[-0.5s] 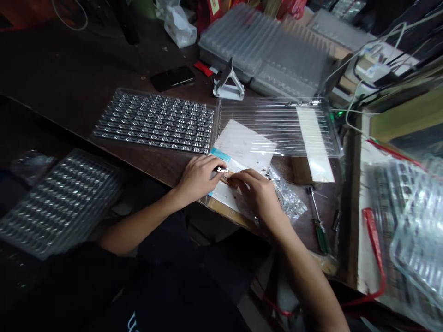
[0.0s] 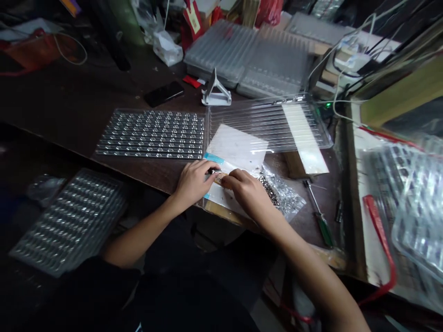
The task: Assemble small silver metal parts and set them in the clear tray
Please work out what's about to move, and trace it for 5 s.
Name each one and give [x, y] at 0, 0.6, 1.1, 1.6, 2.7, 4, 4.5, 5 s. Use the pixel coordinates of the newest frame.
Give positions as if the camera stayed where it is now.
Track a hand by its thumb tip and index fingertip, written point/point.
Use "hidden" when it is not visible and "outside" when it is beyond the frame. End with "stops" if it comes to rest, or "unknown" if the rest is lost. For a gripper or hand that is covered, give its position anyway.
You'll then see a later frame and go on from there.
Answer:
small silver metal part: [215, 172] [233, 175] [233, 179] [229, 177] hidden hidden hidden hidden
small silver metal part: hidden hidden hidden hidden hidden hidden [239, 162] [227, 178]
left hand: [217, 173]/[219, 170] [231, 177]/[231, 174] [231, 180]/[231, 179] [227, 178]/[224, 162] [200, 112]/[202, 111] [283, 100]/[283, 98] [240, 158]/[241, 157] [225, 178]/[225, 178]
right hand: [225, 183]/[222, 182] [244, 187]/[243, 188] [245, 186]/[241, 185] [240, 182]/[234, 182] [234, 183]/[225, 182] [253, 177]/[245, 179] [257, 176]/[244, 175] [246, 179]/[237, 178]

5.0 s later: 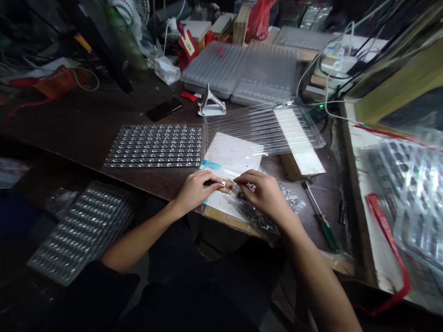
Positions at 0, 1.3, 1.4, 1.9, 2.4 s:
small silver metal part: [223, 184] [230, 184] [230, 184] [230, 183] [207, 178]
left hand: [220, 183]/[221, 183] [229, 185]/[228, 184] [229, 184]/[228, 184] [226, 183]/[227, 184] [204, 176]/[206, 169]
right hand: [241, 183]/[232, 183] [243, 193]/[242, 195] [243, 193]/[241, 194] [244, 180]/[239, 181] [224, 189]/[220, 189]

